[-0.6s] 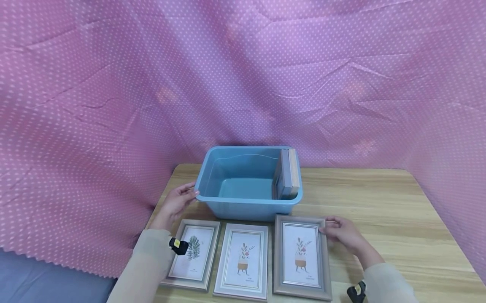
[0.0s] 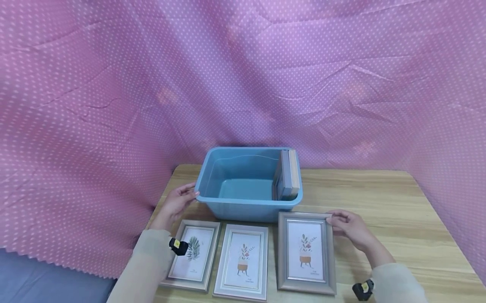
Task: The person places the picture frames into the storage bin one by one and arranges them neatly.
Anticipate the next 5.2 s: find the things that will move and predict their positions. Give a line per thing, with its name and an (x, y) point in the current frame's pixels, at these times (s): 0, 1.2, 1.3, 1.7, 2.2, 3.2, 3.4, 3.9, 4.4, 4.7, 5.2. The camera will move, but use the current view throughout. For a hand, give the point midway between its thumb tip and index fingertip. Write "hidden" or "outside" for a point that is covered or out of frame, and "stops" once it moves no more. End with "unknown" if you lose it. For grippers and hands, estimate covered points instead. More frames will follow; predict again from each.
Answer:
silver picture frame with potted plant print: (305, 252) (323, 234) (325, 232) (326, 220) (304, 202) (262, 150) (259, 148) (261, 155) (265, 164) (264, 168) (265, 171)
right hand: (321, 218) (340, 202) (341, 201) (348, 189) (338, 175) (297, 147) (289, 149) (276, 160) (271, 171) (267, 177) (265, 182)

